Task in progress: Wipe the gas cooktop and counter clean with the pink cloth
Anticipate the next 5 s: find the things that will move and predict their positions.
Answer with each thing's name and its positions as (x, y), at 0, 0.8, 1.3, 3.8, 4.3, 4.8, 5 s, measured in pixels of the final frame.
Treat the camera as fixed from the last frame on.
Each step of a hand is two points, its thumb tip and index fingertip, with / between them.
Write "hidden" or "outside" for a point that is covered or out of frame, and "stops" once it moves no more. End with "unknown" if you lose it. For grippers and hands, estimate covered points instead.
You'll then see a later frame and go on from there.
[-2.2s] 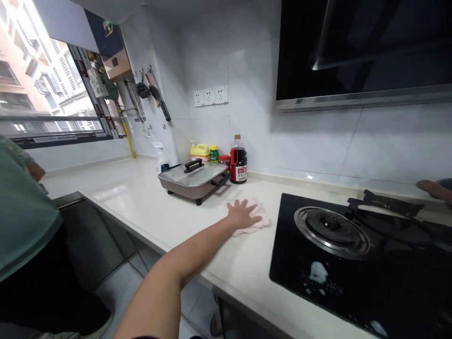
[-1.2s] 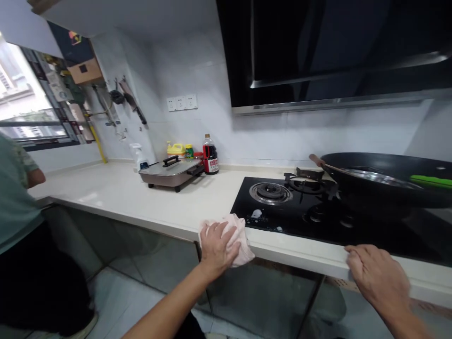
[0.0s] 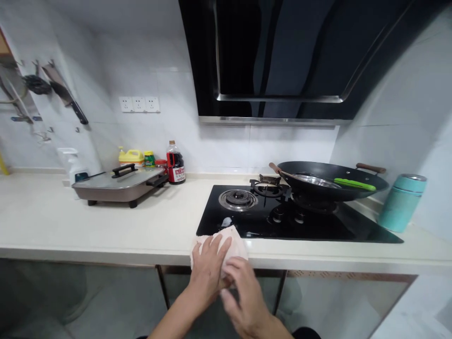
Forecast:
pink cloth: (222, 250) (285, 252) (308, 256) (343, 237) (330, 232) (310, 217) (306, 214)
left hand: (226, 264)/(229, 240) (146, 220)/(144, 220) (153, 219)/(151, 223) (159, 223)/(152, 224) (159, 225)/(154, 227) stops
right hand: (225, 291)/(221, 270) (274, 273)/(268, 245) (289, 268)/(286, 244) (329, 216)/(337, 217) (323, 220)/(323, 210) (302, 205)/(298, 201) (293, 206)/(291, 201)

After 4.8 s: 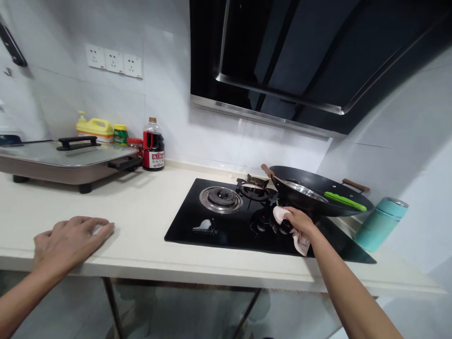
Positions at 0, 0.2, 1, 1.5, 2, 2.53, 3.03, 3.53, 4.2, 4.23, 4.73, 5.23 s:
pink cloth: (292, 228) (289, 224) (256, 206) (234, 218) (215, 230) (192, 235) (236, 240) (176, 258) (206, 225) (204, 223) (203, 191) hidden
left hand: (111, 223)/(107, 226) (110, 221)/(104, 225) (106, 224)/(101, 229) (106, 225)/(105, 229) (107, 228)/(107, 230) (103, 228)/(106, 228) (107, 229)/(109, 228) (103, 229)/(106, 229) (104, 231)/(107, 231) stops
right hand: (287, 214)/(282, 209) (277, 215)/(275, 209) (257, 210)/(253, 202) (234, 216)/(231, 216) (205, 218)/(205, 213) (169, 243)/(175, 225) (214, 238)/(221, 222) (156, 267)/(152, 249) (188, 224)/(193, 211) (185, 221)/(190, 209) (195, 185)/(203, 181) unknown

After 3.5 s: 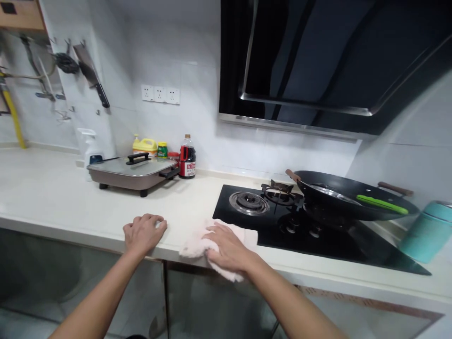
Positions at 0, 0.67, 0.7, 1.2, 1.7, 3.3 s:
pink cloth: (220, 247) (239, 224) (236, 222) (230, 194) hidden hidden
right hand: (206, 252)/(200, 238) (224, 222)/(226, 211) (221, 219)/(223, 209) (224, 189)/(230, 186) unknown

